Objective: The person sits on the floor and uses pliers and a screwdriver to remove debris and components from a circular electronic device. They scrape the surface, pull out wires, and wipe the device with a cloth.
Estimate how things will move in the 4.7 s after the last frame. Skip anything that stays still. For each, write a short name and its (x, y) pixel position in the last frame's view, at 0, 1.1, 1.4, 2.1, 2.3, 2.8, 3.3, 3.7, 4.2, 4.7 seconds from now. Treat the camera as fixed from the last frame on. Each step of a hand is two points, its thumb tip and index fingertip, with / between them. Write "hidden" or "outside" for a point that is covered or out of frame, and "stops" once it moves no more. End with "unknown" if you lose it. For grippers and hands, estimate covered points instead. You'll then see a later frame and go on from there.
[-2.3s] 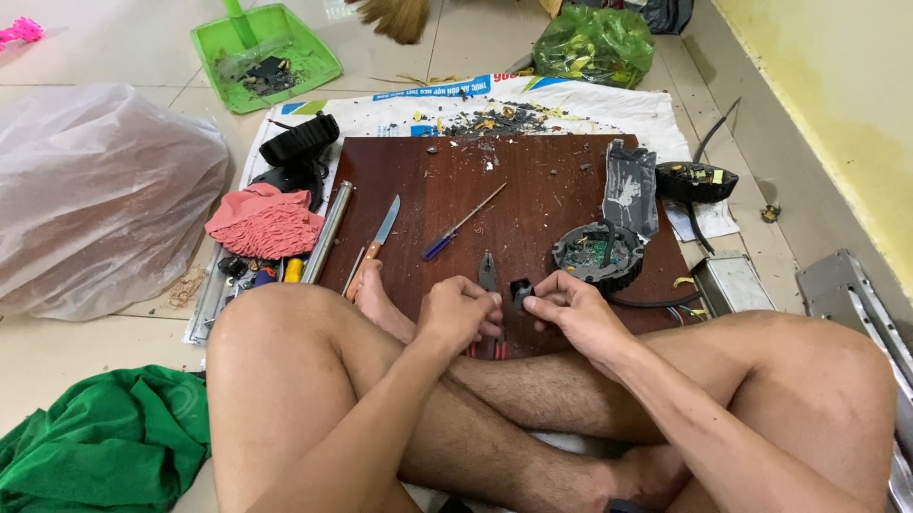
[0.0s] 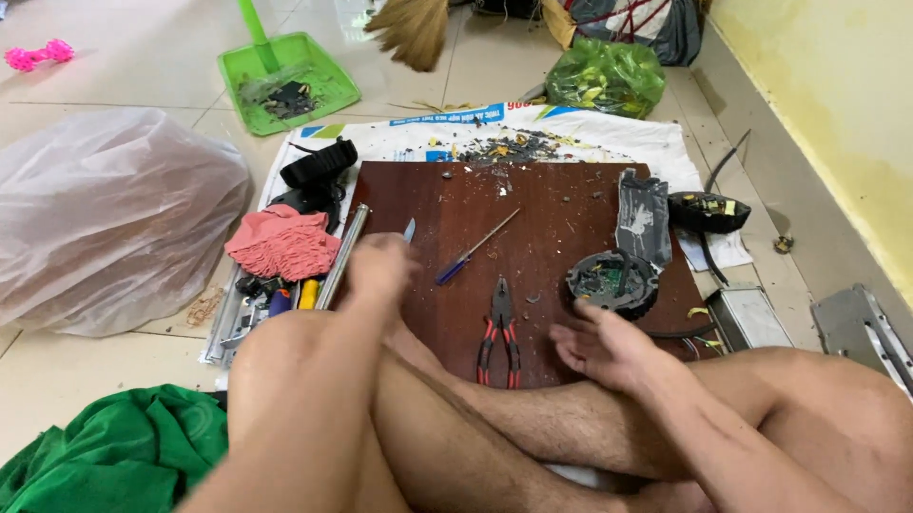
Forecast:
round black device with green circuit board: (611, 285) (577, 301) (580, 304) (574, 303) (580, 303) (582, 312) (568, 307) (569, 319) (602, 302) (601, 312)
blue-handled screwdriver: (475, 249) (482, 242) (466, 270) (520, 341) (529, 343) (527, 335) (533, 351) (538, 368) (553, 352) (546, 361)
left hand: (415, 276)/(407, 269) (458, 302)/(455, 278) (456, 297)/(441, 294) (509, 363)/(512, 364) (520, 362)/(524, 359) (516, 361)/(523, 348) (517, 365)/(526, 359) (525, 381)/(528, 375) (532, 359)/(538, 360) (520, 367)/(529, 365)
right hand: (582, 300)/(572, 321) (588, 316)/(619, 290) (582, 319)/(613, 287) (577, 324)/(611, 281) (579, 320)/(617, 286) (581, 328)/(616, 294) (571, 323)/(599, 287) (568, 323)/(612, 293) (585, 311)/(638, 306) (618, 313)/(628, 291)

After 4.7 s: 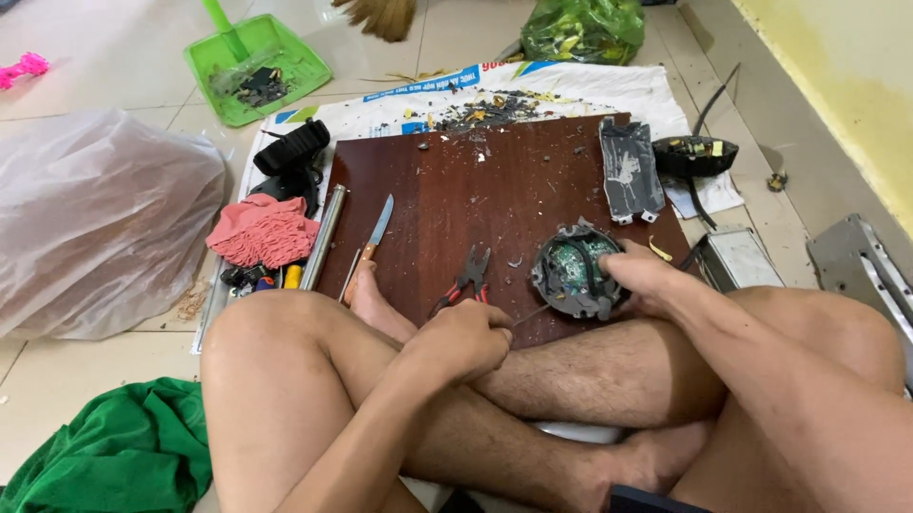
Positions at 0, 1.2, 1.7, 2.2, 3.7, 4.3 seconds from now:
round black device with green circuit board: (579, 272) (559, 276) (575, 293) (583, 296) (602, 285) (584, 285)
blue-handled screwdriver: (518, 323) hidden hidden (539, 346) (558, 342) (548, 327)
left hand: (495, 333)/(507, 331) (529, 337)/(526, 332) (517, 342)/(504, 345) (533, 388)/(538, 371) (545, 385)/(552, 354) (537, 361)/(530, 347)
right hand: (596, 271)/(607, 249) (573, 271)/(587, 244) (546, 246)/(569, 257) (574, 243)/(597, 241) (587, 236)/(605, 241) (612, 280)/(613, 241)

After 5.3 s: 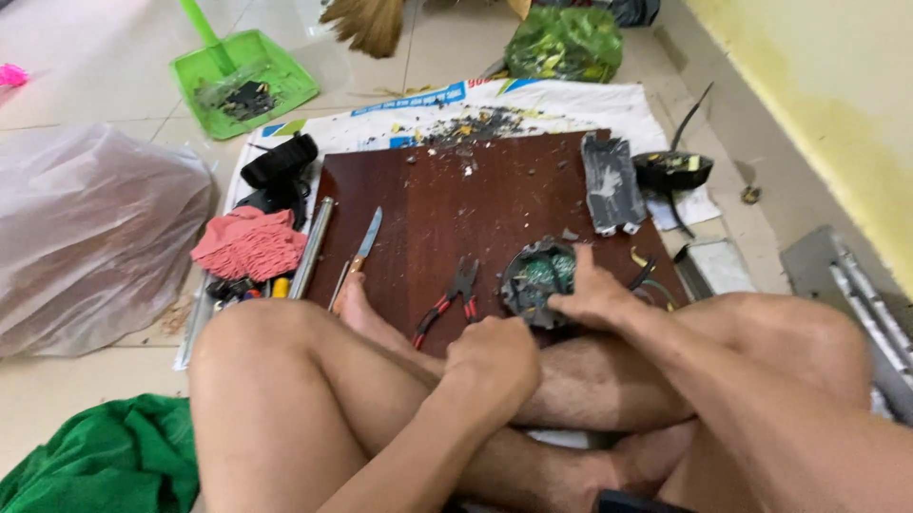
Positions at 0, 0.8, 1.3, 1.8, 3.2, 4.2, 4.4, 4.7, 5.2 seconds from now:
blue-handled screwdriver: hidden (513, 340) hidden hidden hidden (539, 355) (539, 351) (539, 345) (515, 339)
left hand: (514, 362)/(507, 370) (498, 374)/(510, 359) (498, 349)/(476, 339) (491, 329)/(470, 340) (499, 353)/(480, 345) (527, 403)/(524, 402) (518, 362)/(510, 365) (540, 390)/(535, 376) (506, 355)/(494, 347)
right hand: (559, 305)/(580, 250) (553, 300)/(565, 245) (539, 300)/(543, 251) (532, 304)/(537, 256) (542, 293)/(556, 257) (548, 289)/(567, 256) (549, 289)/(569, 250) (556, 281)/(582, 249) (545, 279)/(578, 251)

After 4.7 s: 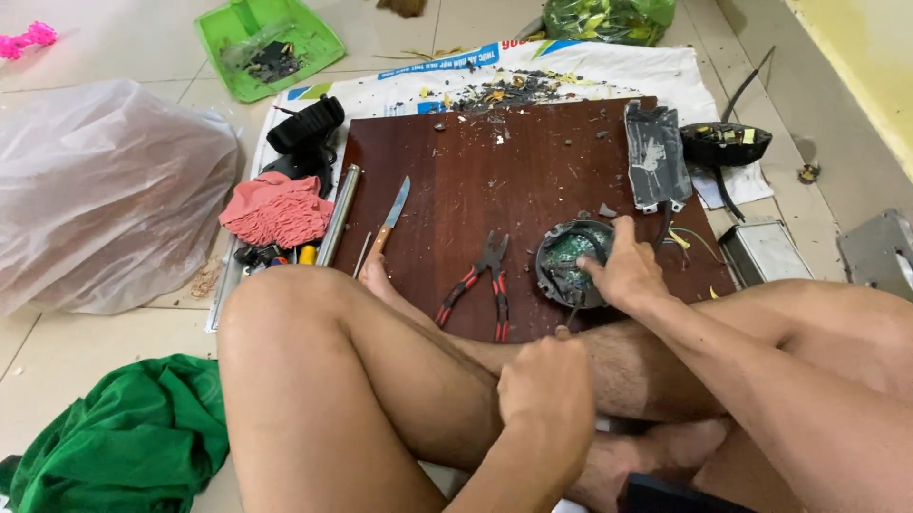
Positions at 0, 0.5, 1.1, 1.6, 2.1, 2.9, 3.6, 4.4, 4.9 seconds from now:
blue-handled screwdriver: (566, 326) (542, 320) (550, 320) (557, 320) hidden hidden hidden (541, 311) (520, 269)
left hand: (567, 373)/(561, 358) (532, 336)/(518, 326) (536, 314)/(529, 308) (561, 368)/(552, 357) (554, 336)/(556, 335) (536, 317)/(524, 310) (534, 366)/(534, 365) (533, 334)/(546, 329) (504, 302)/(519, 282)
right hand: (586, 260)/(615, 227) (573, 257)/(611, 229) (566, 263)/(594, 229) (581, 260)/(614, 228) (576, 260)/(607, 231) (563, 269)/(593, 234) (577, 266)/(603, 230) (589, 266)/(623, 241) (562, 283)/(601, 264)

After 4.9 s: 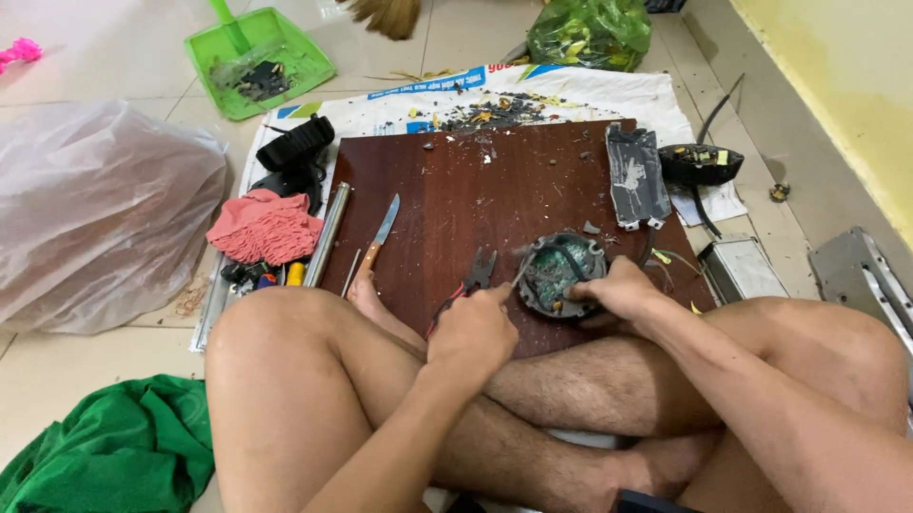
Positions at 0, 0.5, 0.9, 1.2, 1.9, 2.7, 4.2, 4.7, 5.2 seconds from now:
round black device with green circuit board: (562, 275) (571, 188) (587, 191) (586, 262) (579, 270) (571, 273) (594, 241) (566, 252) (597, 242)
blue-handled screwdriver: (512, 284) (472, 282) (433, 266) (395, 259) (384, 265) stops
red and black pliers: (472, 281) (472, 281) (472, 281) (472, 281) (514, 270) (489, 316) (535, 315) (469, 321) (558, 311)
small yellow component: (558, 304) (570, 259) (580, 222) (586, 292) (583, 301) hidden (580, 271) hidden hidden
left hand: (497, 316)/(510, 297) (483, 302)/(492, 283) (449, 295)/(452, 280) (453, 292)/(424, 271) (496, 286)/(478, 273) (535, 314)/(519, 319) (546, 297)/(537, 312) (513, 316)/(505, 318) (569, 302)/(558, 333)
right hand: (553, 298)/(590, 279) (588, 219)/(608, 172) (588, 203)/(628, 193) (588, 274)/(610, 258) (579, 283)/(607, 282) (579, 283)/(617, 276) (591, 249)/(620, 259) (566, 268)/(611, 253) (590, 251)/(624, 258)

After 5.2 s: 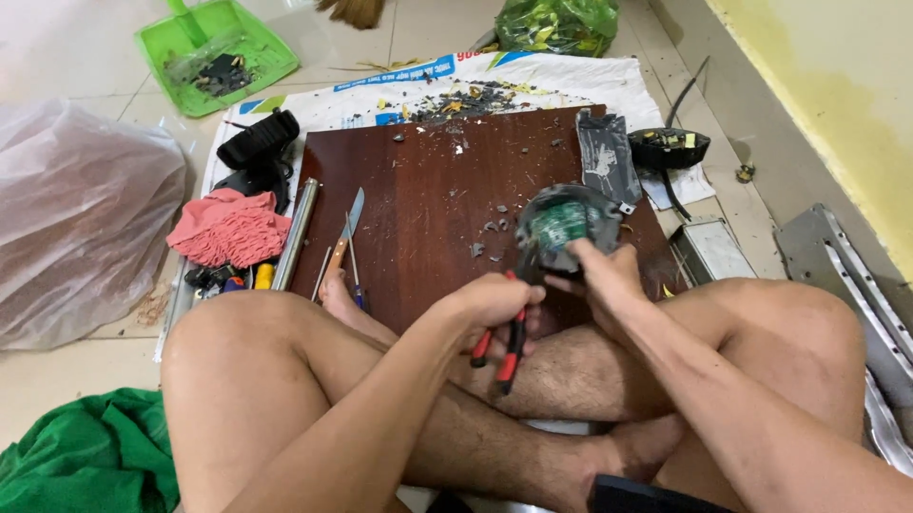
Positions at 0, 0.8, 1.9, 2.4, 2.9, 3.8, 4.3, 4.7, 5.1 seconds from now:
round black device with green circuit board: (566, 232) (538, 252) (536, 255) stops
red and black pliers: (514, 311) (482, 303) (425, 309) (432, 313) (424, 305) (441, 318) (445, 259) (482, 278) (468, 271)
small yellow component: hidden hidden (512, 281) (515, 275) (453, 266) (313, 258) (220, 253) stops
left hand: (540, 295)/(531, 326) (463, 313)/(458, 297) (426, 278)/(426, 288) (439, 281)/(431, 290) (420, 278)/(416, 288) (434, 283)/(444, 287) (448, 294)/(438, 276) (462, 306)/(460, 291) (454, 307)/(446, 291)
right hand: (559, 242)/(594, 247) (532, 275)/(530, 279) (512, 282)/(508, 285) (510, 273)/(511, 282) (451, 261)/(449, 268) (305, 230)/(308, 227) (568, 228)/(577, 234) (574, 250)/(599, 253) (571, 258)/(590, 256)

